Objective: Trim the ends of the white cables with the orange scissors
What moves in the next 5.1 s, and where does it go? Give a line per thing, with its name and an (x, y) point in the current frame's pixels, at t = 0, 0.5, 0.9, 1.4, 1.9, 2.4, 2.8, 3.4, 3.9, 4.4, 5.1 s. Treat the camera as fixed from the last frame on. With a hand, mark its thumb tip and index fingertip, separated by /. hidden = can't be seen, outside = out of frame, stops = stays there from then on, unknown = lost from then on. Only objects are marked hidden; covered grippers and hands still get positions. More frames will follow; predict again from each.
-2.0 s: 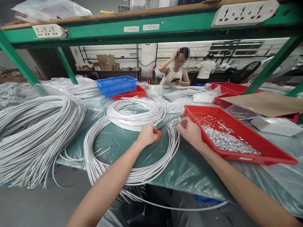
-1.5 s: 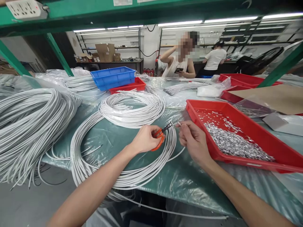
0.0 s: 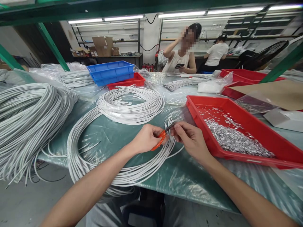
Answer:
orange-handled scissors: (163, 134) (163, 135) (163, 135) (161, 134) (160, 133) (160, 133) (160, 134) (157, 130) stops
left hand: (167, 140)/(162, 144) (166, 140)/(162, 145) (172, 140)/(164, 145) (168, 139)/(160, 143) (167, 137)/(158, 141) (168, 138)/(158, 143) (169, 139)/(158, 144) (170, 133)/(162, 135) (174, 132)/(167, 131) (170, 129)/(165, 132) (172, 131)/(163, 131)
right hand: (174, 125)/(172, 133) (174, 126)/(171, 131) (174, 127)/(171, 128) (178, 121)/(173, 128) (176, 123)/(171, 129) (175, 126)/(171, 133) (173, 127)/(171, 130) (173, 126)/(172, 125) (169, 131)/(168, 129) (171, 130)/(167, 129) (168, 130)/(168, 137)

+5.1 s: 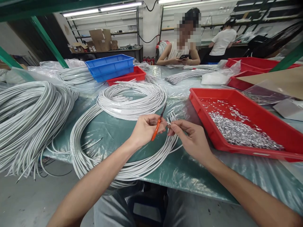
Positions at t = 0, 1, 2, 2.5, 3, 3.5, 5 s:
orange-handled scissors: (159, 122) (150, 116) (163, 130) (163, 132) (164, 132) (164, 132) (161, 131)
left hand: (175, 126)/(166, 125) (164, 115)/(161, 119) (175, 134)/(166, 139) (177, 136)/(166, 141) (178, 137)/(167, 140) (177, 136)/(167, 141) (175, 135)/(164, 140)
right hand: (171, 124)/(170, 132) (172, 123)/(171, 128) (177, 122)/(172, 123) (180, 120)/(173, 126) (178, 123)/(173, 128) (176, 124)/(173, 128) (175, 123)/(174, 126)

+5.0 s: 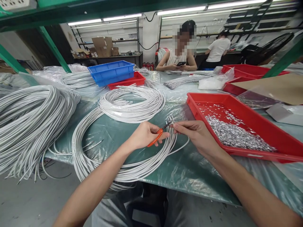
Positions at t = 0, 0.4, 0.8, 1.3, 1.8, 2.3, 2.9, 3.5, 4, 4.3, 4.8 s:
orange-handled scissors: (160, 132) (160, 133) (161, 134) (155, 126) (156, 126) (156, 126) (156, 126) (154, 126) (160, 131) stops
left hand: (172, 136)/(163, 142) (172, 136)/(163, 142) (173, 137)/(162, 142) (170, 126)/(165, 128) (168, 129)/(163, 128) (167, 130)/(162, 129) (165, 130)/(161, 130) (165, 127)/(160, 129) (169, 135)/(160, 139) (169, 137)/(161, 140) (170, 137)/(162, 142)
right hand: (172, 125)/(172, 129) (174, 125)/(172, 124) (176, 124)/(174, 123) (169, 129)/(167, 128) (168, 128)/(167, 130) (168, 128)/(168, 133) (168, 128)/(167, 132) (173, 123)/(170, 128) (174, 122)/(172, 128) (174, 123)/(172, 129) (173, 123)/(171, 132)

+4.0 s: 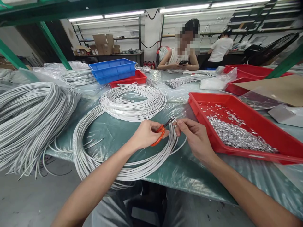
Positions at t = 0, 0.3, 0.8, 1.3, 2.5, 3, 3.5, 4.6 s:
left hand: (171, 134)/(161, 138) (171, 136)/(162, 139) (172, 136)/(164, 141) (172, 137)/(164, 142) (176, 139)/(166, 144) (174, 136)/(165, 142) (169, 136)/(160, 140) (176, 133)/(168, 131)
right hand: (177, 121)/(174, 127) (176, 122)/(174, 128) (176, 122)/(173, 131) (174, 125)/(174, 130) (175, 127)/(176, 130) (175, 127)/(174, 130) (181, 125)/(190, 138) (175, 126)/(176, 138)

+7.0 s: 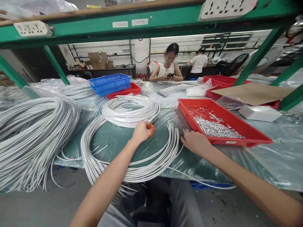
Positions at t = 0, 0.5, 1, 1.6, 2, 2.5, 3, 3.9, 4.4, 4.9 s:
orange-handled scissors: (151, 128) (154, 128) (155, 128) (150, 124) (156, 128) (157, 130) (157, 130) (157, 132) (155, 126) (158, 130)
white cable: (184, 134) (181, 134) (180, 127) (161, 122) (168, 119) (167, 120) (167, 122) (166, 122) (162, 124) (168, 120)
left hand: (151, 129)/(150, 132) (153, 130)/(151, 132) (153, 130)/(151, 133) (152, 124)/(150, 127) (162, 130)/(156, 133) (164, 132)/(155, 135) (164, 133)/(158, 137) (166, 133)/(160, 139) (163, 126)/(160, 128) (165, 133)/(155, 136)
right hand: (183, 136)/(186, 136) (181, 136)/(184, 138) (180, 125)/(181, 128) (160, 121)/(161, 127) (168, 117)/(166, 124) (165, 121)/(164, 127) (165, 122)/(167, 129) (165, 124)/(163, 125) (163, 125)/(161, 129) (166, 121)/(166, 126)

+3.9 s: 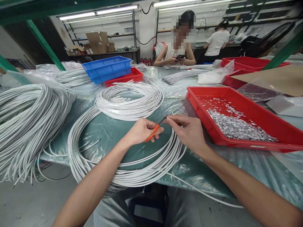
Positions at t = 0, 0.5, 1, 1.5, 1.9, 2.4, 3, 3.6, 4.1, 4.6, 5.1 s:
orange-handled scissors: (156, 129) (154, 122) (157, 127) (157, 128) (157, 128) (157, 128) (151, 121) (152, 121) stops
white cable: (169, 117) (163, 120) (170, 115) (171, 115) (170, 115) (168, 118) (163, 121) stops
left hand: (167, 131)/(159, 137) (164, 123)/(160, 124) (166, 131)/(153, 134) (165, 132)/(157, 136) (165, 132)/(160, 136) (167, 132)/(159, 138) (164, 123)/(160, 124) (165, 123)/(161, 123) (163, 126)/(159, 124) (164, 128)/(159, 125) (164, 126)/(161, 123)
right hand: (167, 119)/(165, 120) (163, 120)/(161, 125) (169, 116)/(167, 122) (168, 119)/(167, 125) (167, 119)/(166, 125) (167, 121)/(165, 122) (164, 121)/(163, 124) (163, 124)/(161, 124) (161, 124)/(161, 127) (163, 122)/(162, 131) (163, 121)/(163, 132)

